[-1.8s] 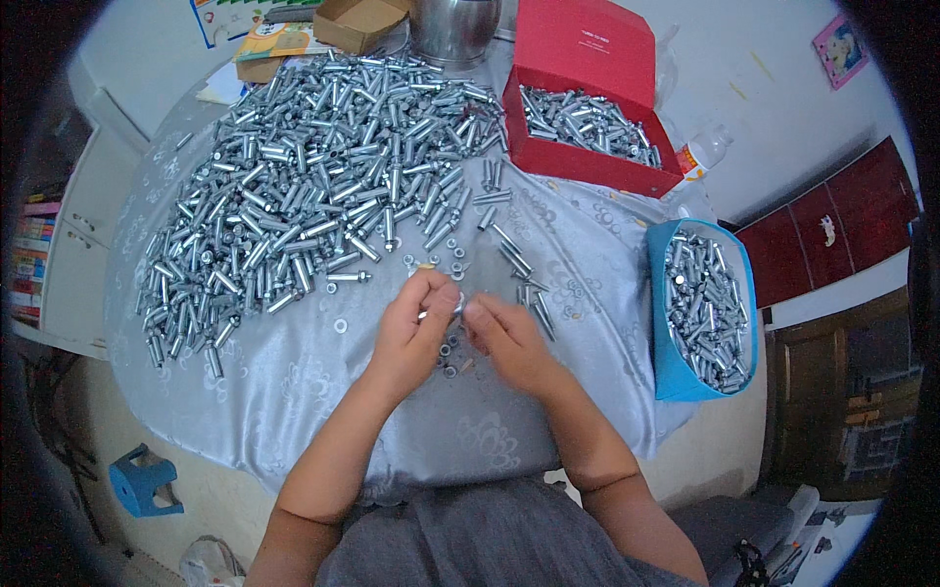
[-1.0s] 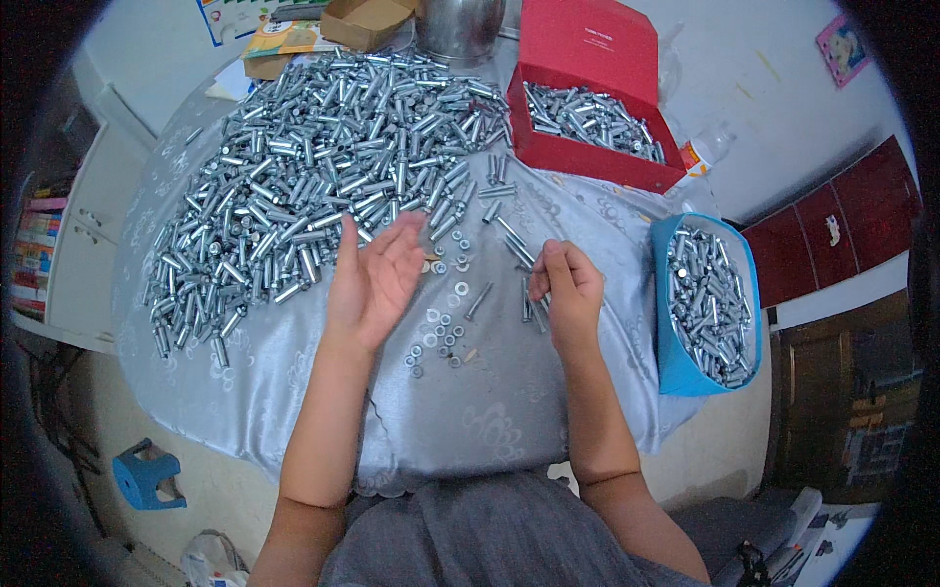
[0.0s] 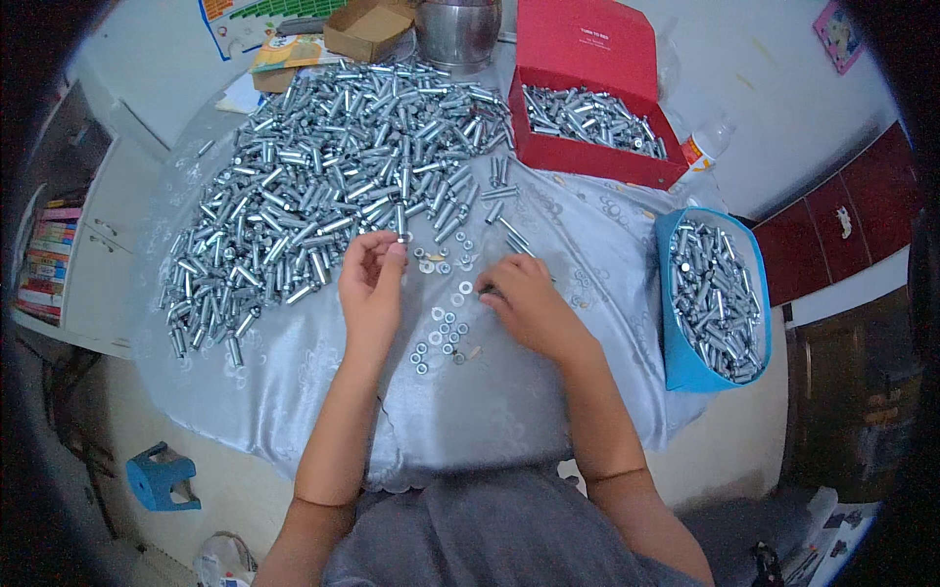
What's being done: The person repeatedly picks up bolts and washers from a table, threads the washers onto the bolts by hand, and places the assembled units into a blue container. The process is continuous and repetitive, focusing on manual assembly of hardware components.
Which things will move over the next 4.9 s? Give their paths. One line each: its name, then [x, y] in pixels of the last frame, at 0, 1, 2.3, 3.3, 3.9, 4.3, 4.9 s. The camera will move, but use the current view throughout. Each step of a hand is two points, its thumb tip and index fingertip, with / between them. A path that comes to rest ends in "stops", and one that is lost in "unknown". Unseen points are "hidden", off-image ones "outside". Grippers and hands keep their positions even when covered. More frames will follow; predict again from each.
silver threaded bolt: [486, 291] [543, 230] [510, 261] [427, 282] [443, 285] [445, 282] [451, 280]
silver metal bolt sleeve: hidden [442, 265] [463, 264] [426, 274] [439, 278] [443, 280] [447, 278]
left hand: [400, 246]/[396, 235] [477, 261]/[475, 239] [454, 265]/[458, 260] [421, 249]/[428, 242] [425, 254]/[433, 251] [429, 255]/[438, 253] [430, 255]/[440, 261]
right hand: [489, 302]/[484, 287] [541, 248]/[546, 227] [530, 262]/[537, 243] [476, 295]/[477, 280] [468, 305]/[469, 290] [464, 306]/[467, 290] [474, 303]/[479, 286]

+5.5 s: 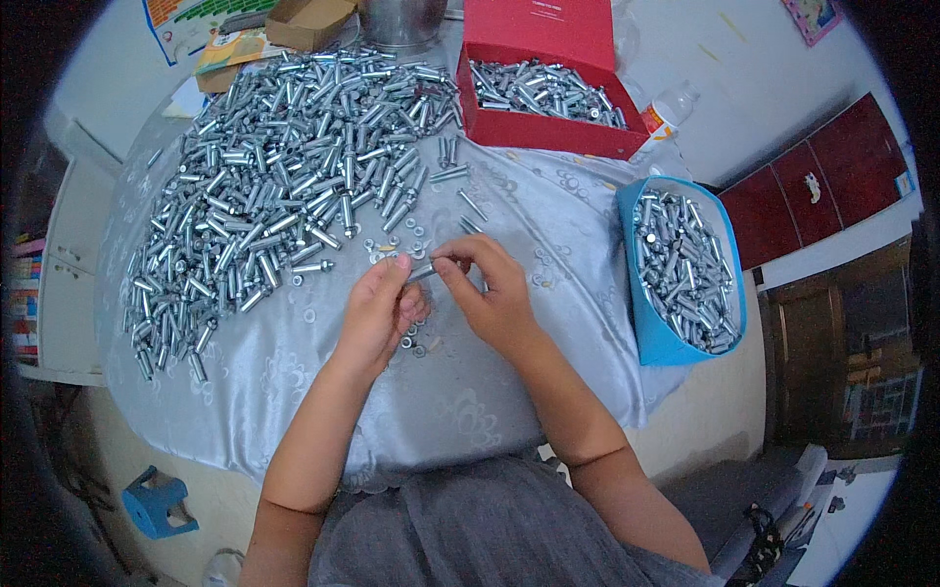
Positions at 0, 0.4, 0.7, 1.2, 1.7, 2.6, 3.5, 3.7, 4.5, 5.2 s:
silver threaded bolt: [423, 270] [424, 278] [421, 279] hidden hidden hidden [422, 277] [427, 278] [396, 269] [421, 285]
small spring washer: hidden hidden hidden hidden [567, 170] [455, 233] [428, 272] hidden hidden hidden
left hand: [398, 254]/[414, 270] [411, 265]/[436, 270] [413, 269]/[437, 276] [411, 260]/[415, 275] [421, 259]/[426, 276] [409, 248]/[418, 261] [414, 270]/[425, 281] [419, 267]/[429, 279] [389, 254]/[402, 264] [416, 274]/[420, 290]
right hand: [442, 268]/[440, 257] [433, 287]/[434, 263] [435, 290]/[434, 262] [557, 169]/[552, 158] [576, 178]/[568, 167] [456, 237]/[457, 238] [434, 282]/[434, 263] [436, 291]/[437, 262] [436, 314]/[440, 293] [436, 286]/[434, 275]

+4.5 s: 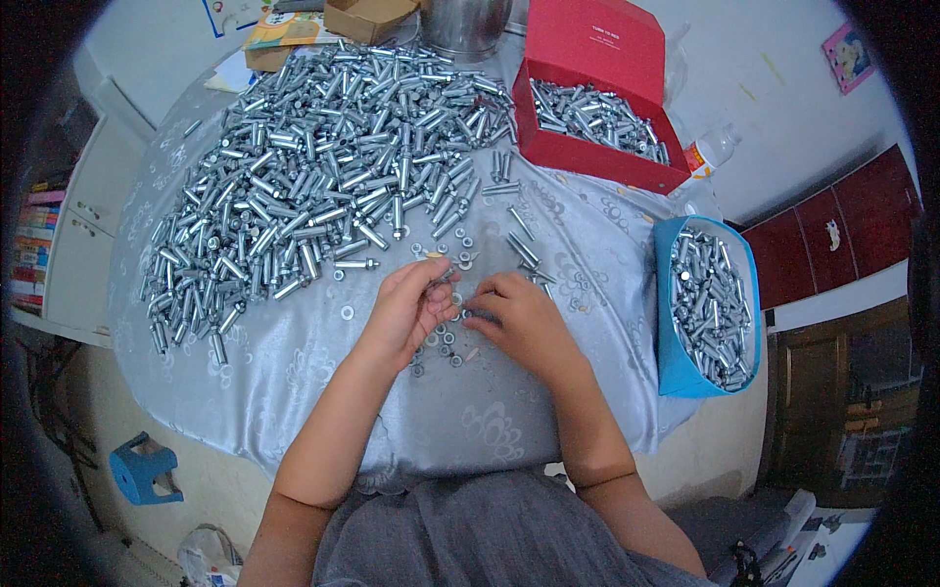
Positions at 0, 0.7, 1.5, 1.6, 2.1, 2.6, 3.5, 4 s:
silver threaded bolt: [445, 277] [468, 296] [466, 290] [466, 287] [467, 292] [468, 290] [474, 301] [474, 302]
silver hex nut: [466, 313] [477, 296] [482, 290] [481, 286] [483, 292] [481, 289] [486, 302] [484, 303]
left hand: [440, 261]/[450, 273] [465, 284]/[467, 301] [454, 268]/[460, 275] [456, 269]/[460, 275] [458, 274]/[461, 278] [456, 272]/[458, 280] [469, 281]/[471, 288] [467, 281]/[468, 290]
right hand: [475, 326]/[481, 305] [483, 299]/[481, 288] [485, 305]/[484, 283] [484, 308]/[486, 284] [483, 308]/[489, 288] [488, 306]/[495, 281] [488, 320]/[494, 287] [488, 315]/[492, 292]

